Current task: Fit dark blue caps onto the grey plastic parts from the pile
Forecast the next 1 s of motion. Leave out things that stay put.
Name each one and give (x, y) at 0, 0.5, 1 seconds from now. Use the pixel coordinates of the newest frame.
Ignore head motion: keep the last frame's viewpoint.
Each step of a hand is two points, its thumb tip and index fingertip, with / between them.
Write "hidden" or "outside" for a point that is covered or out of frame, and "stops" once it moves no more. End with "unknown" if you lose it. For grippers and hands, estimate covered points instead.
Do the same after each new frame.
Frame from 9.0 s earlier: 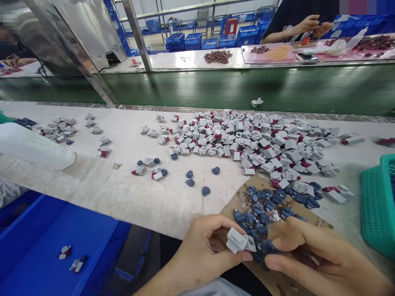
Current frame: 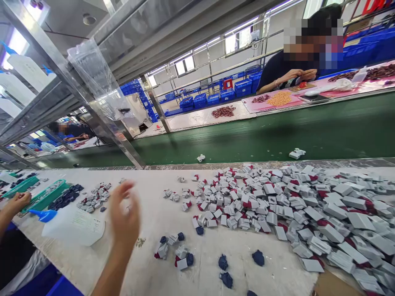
grey plastic part: (201, 158) (200, 156) (217, 229)

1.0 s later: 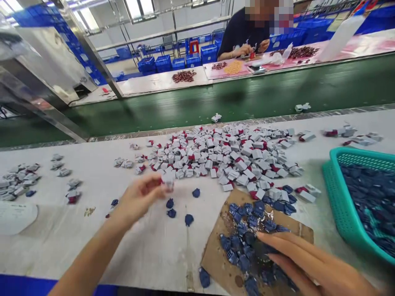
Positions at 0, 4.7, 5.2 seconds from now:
grey plastic part: (217, 118) (143, 127) (190, 246)
left hand: (172, 182)/(169, 182) (148, 126)/(144, 129) (192, 251)/(190, 230)

